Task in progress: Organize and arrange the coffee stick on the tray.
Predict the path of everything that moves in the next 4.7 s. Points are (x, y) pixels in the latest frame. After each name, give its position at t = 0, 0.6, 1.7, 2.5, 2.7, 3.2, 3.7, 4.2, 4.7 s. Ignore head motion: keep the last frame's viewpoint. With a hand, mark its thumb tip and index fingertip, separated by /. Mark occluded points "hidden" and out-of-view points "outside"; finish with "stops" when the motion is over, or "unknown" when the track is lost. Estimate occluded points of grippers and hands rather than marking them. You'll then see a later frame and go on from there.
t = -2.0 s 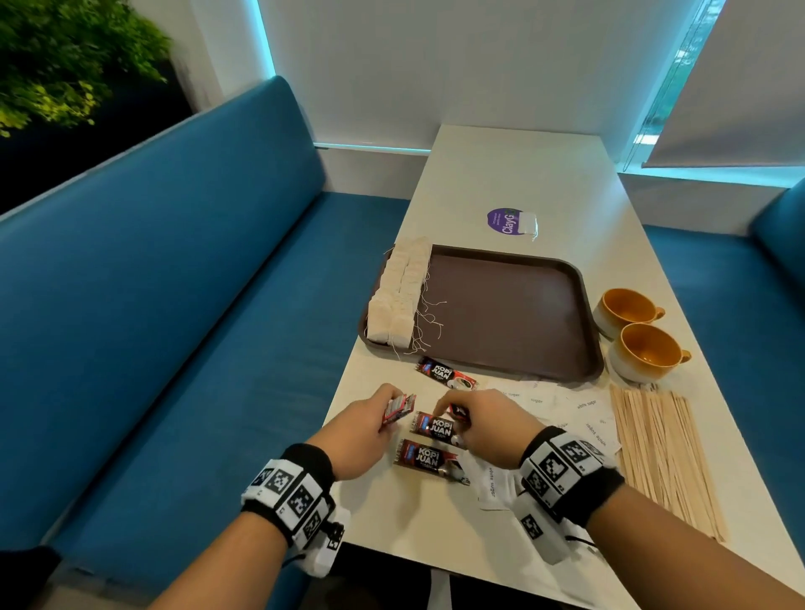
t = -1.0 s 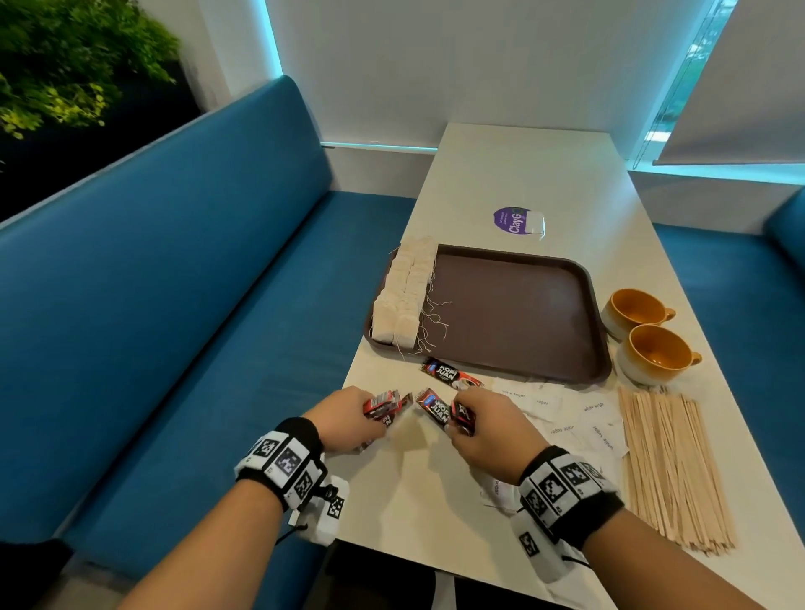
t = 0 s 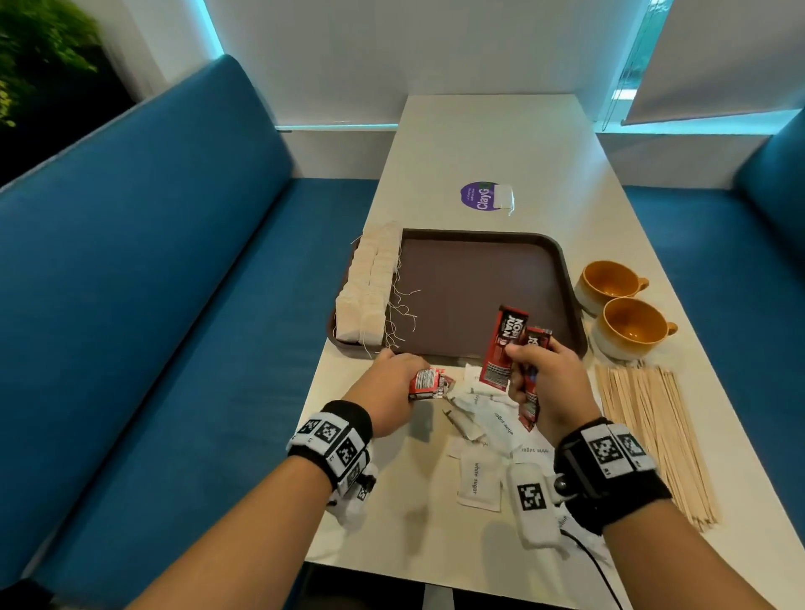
bunch of red and black coffee sticks: (429, 384) (414, 436) (412, 509) (425, 562) (419, 537) (389, 485) (376, 449) (395, 324) (365, 271)
red and black coffee stick: (503, 346) (514, 420) hidden hidden hidden hidden hidden hidden hidden
red and black coffee stick: (533, 371) (527, 468) hidden hidden hidden hidden hidden hidden hidden
red and black coffee stick: hidden hidden hidden hidden hidden hidden (456, 461) (453, 333) (431, 240)
left hand: (410, 390)/(431, 373) (407, 450)/(409, 434) (465, 523)/(449, 520) (465, 557)/(469, 546) (451, 533)/(464, 510) (421, 489)/(428, 464) (419, 449)/(406, 431) (422, 307)/(420, 314) (379, 251)/(382, 249)
right hand: (510, 353)/(512, 349) (517, 418)/(507, 415) (462, 472)/(454, 447) (421, 483)/(386, 497) (441, 458)/(406, 449) (424, 503)/(434, 483) (476, 474)/(471, 458) (476, 334)/(476, 320) (450, 242)/(451, 235)

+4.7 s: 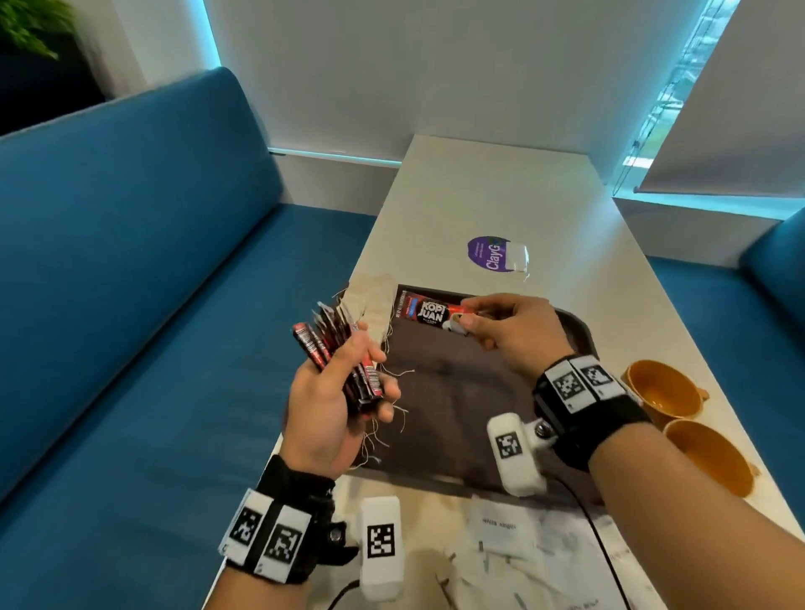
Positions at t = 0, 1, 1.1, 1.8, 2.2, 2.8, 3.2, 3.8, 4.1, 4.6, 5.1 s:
bunch of red and black coffee sticks: (343, 357) (339, 363) (340, 361) (345, 365) (320, 360) (326, 361) (336, 364) (339, 363) (340, 362) (340, 367) (333, 413)
red and black coffee stick: (436, 313) (424, 296) stops
red and black coffee stick: hidden hidden hidden (396, 370) (400, 352) (407, 322) (433, 309) (421, 308) stops
left hand: (366, 334)/(372, 326) (353, 355)/(371, 328) (355, 358)/(373, 332) (377, 353)/(389, 355) (363, 361)/(355, 347) (376, 361)/(361, 345) (367, 355)/(365, 346) (371, 358)/(371, 345) (376, 358)/(371, 345) (373, 367)/(373, 349) (387, 432)/(399, 397)
right hand: (461, 319)/(463, 310) (435, 295)/(444, 285) (438, 290)/(448, 280) (401, 339)/(397, 326) (438, 329)/(412, 330) (393, 345)/(379, 327) (447, 309)/(447, 302) (429, 311)/(449, 303) (425, 309)/(450, 300) (434, 294)/(458, 295) (415, 387)/(419, 382)

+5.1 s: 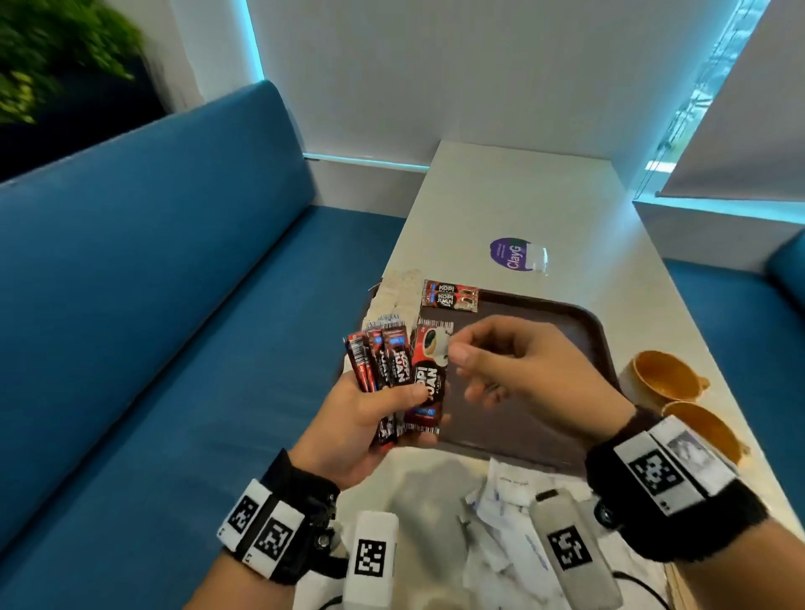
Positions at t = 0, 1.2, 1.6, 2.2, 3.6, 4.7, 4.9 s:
bunch of red and black coffee sticks: (384, 375) (329, 536) (336, 517) (332, 494) (343, 521) (365, 571) (373, 562)
red and black coffee stick: (429, 374) (446, 552) (482, 386) (449, 308) stops
left hand: (427, 389)/(435, 365) (393, 546)/(376, 539) (370, 503)/(367, 520) (366, 486)/(369, 498) (371, 546)/(390, 511) (411, 547)/(413, 556) (425, 559)/(414, 565)
right hand: (452, 352)/(453, 352) (490, 591)/(485, 580) (512, 410)/(513, 395) (469, 307)/(476, 308) (484, 375)/(482, 373) (483, 588)/(475, 567) (486, 592)/(484, 555)

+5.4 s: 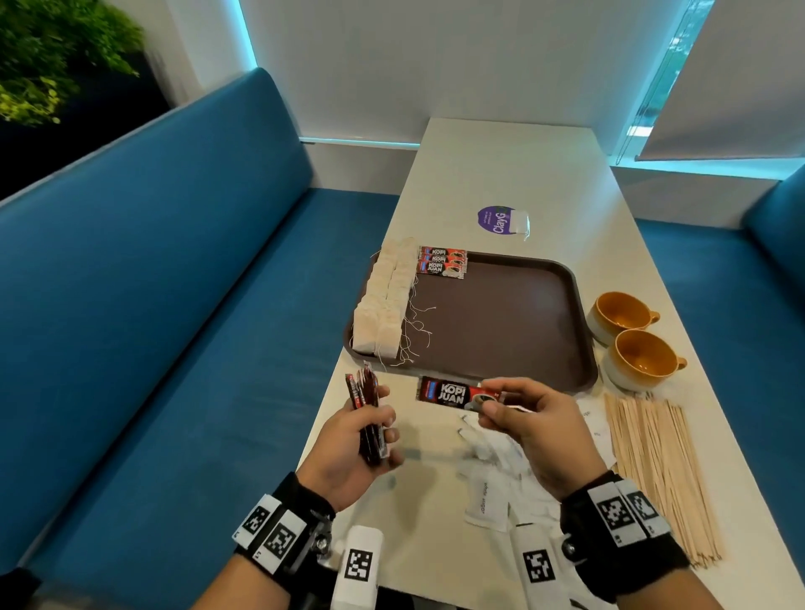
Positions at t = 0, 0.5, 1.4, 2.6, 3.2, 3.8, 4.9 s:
bunch of red and black coffee sticks: (369, 414) (368, 390) (365, 378) (391, 405) (371, 417) (368, 401) (365, 399)
red and black coffee stick: (458, 394) (466, 271) (442, 274) stops
red and black coffee stick: hidden hidden hidden (415, 393) (441, 423) (468, 340) (441, 282)
left hand: (396, 411)/(393, 394) (388, 383)/(394, 375) (395, 387)/(398, 392) (421, 417)/(423, 398) (420, 427)/(414, 420) (390, 411)/(396, 396) (393, 419)/(396, 408)
right hand: (486, 408)/(485, 389) (487, 278)/(486, 272) (457, 277)/(463, 270) (438, 400)/(442, 389) (471, 436)/(468, 431) (495, 354)/(493, 346) (453, 285)/(465, 282)

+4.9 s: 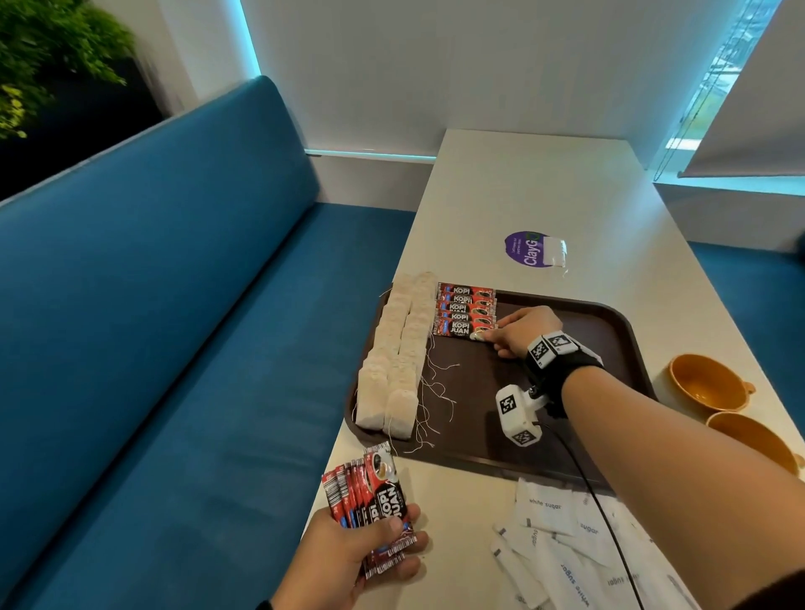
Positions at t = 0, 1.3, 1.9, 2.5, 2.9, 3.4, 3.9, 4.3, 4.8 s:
bunch of red and black coffee sticks: (371, 506) (383, 574) (391, 586) (376, 509) (380, 505) (380, 507) (378, 504) (386, 537) (378, 559)
red and black coffee stick: hidden (470, 589) outside (523, 395) (479, 340) (464, 339) stops
red and black coffee stick: hidden hidden hidden hidden hidden hidden hidden (458, 528) (501, 584)
left hand: (408, 539)/(411, 517) (441, 591)/(433, 586) outside/(452, 586) (403, 535)/(414, 517) (412, 537)/(416, 512) (414, 541)/(422, 518) (409, 534)/(406, 508) (444, 564)/(433, 535) (448, 594)/(437, 563)
right hand: (481, 335)/(495, 331) (492, 581)/(492, 533) outside (554, 409)/(547, 398) (498, 346)/(498, 340) (482, 346)/(498, 336) (497, 343)/(506, 343) (487, 510)/(487, 475) outside/(534, 601)

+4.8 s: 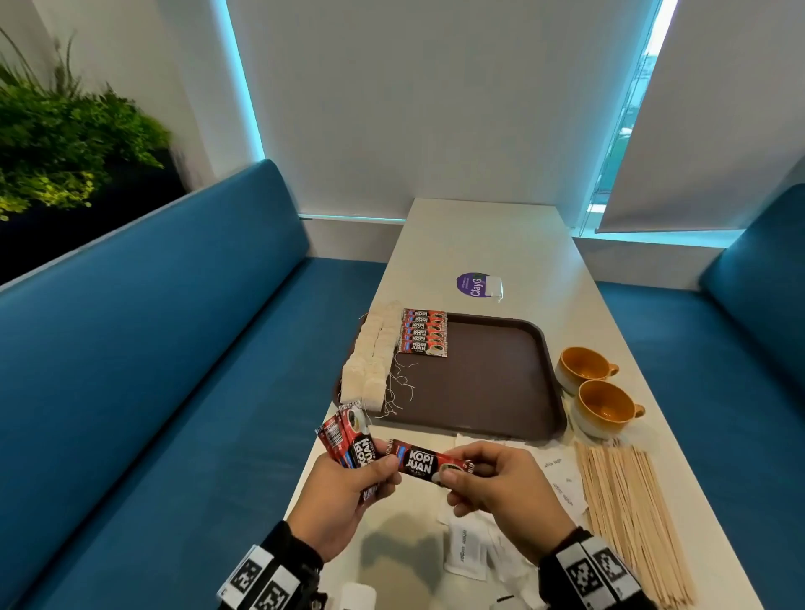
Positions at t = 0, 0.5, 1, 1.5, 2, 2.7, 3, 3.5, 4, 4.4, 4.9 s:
bunch of red and black coffee sticks: (353, 448) (359, 456) (356, 464) (357, 471) (356, 468) (357, 462) (360, 471) (355, 479) (341, 467) stops
red and black coffee stick: (429, 463) (437, 438) (440, 360) (419, 354) stops
red and black coffee stick: hidden hidden hidden hidden hidden (374, 451) (401, 473) (424, 501) (444, 383) (424, 357) (418, 359)
left hand: (395, 464)/(390, 452) (394, 464)/(394, 455) (378, 474)/(386, 474) (378, 475)/(381, 472) (379, 476)/(382, 476) (371, 474)/(381, 475) (390, 487)/(389, 484) (390, 470)/(393, 481) (357, 472)/(363, 460) stops
right hand: (445, 479)/(445, 463) (463, 449)/(461, 440) (455, 369)/(457, 366) (436, 355)/(440, 354) (433, 357)/(446, 351) (429, 403)/(430, 396) (421, 465)/(421, 422) (440, 514)/(434, 494) (466, 395)/(460, 379) (440, 363)/(440, 353) (429, 366)/(434, 358)

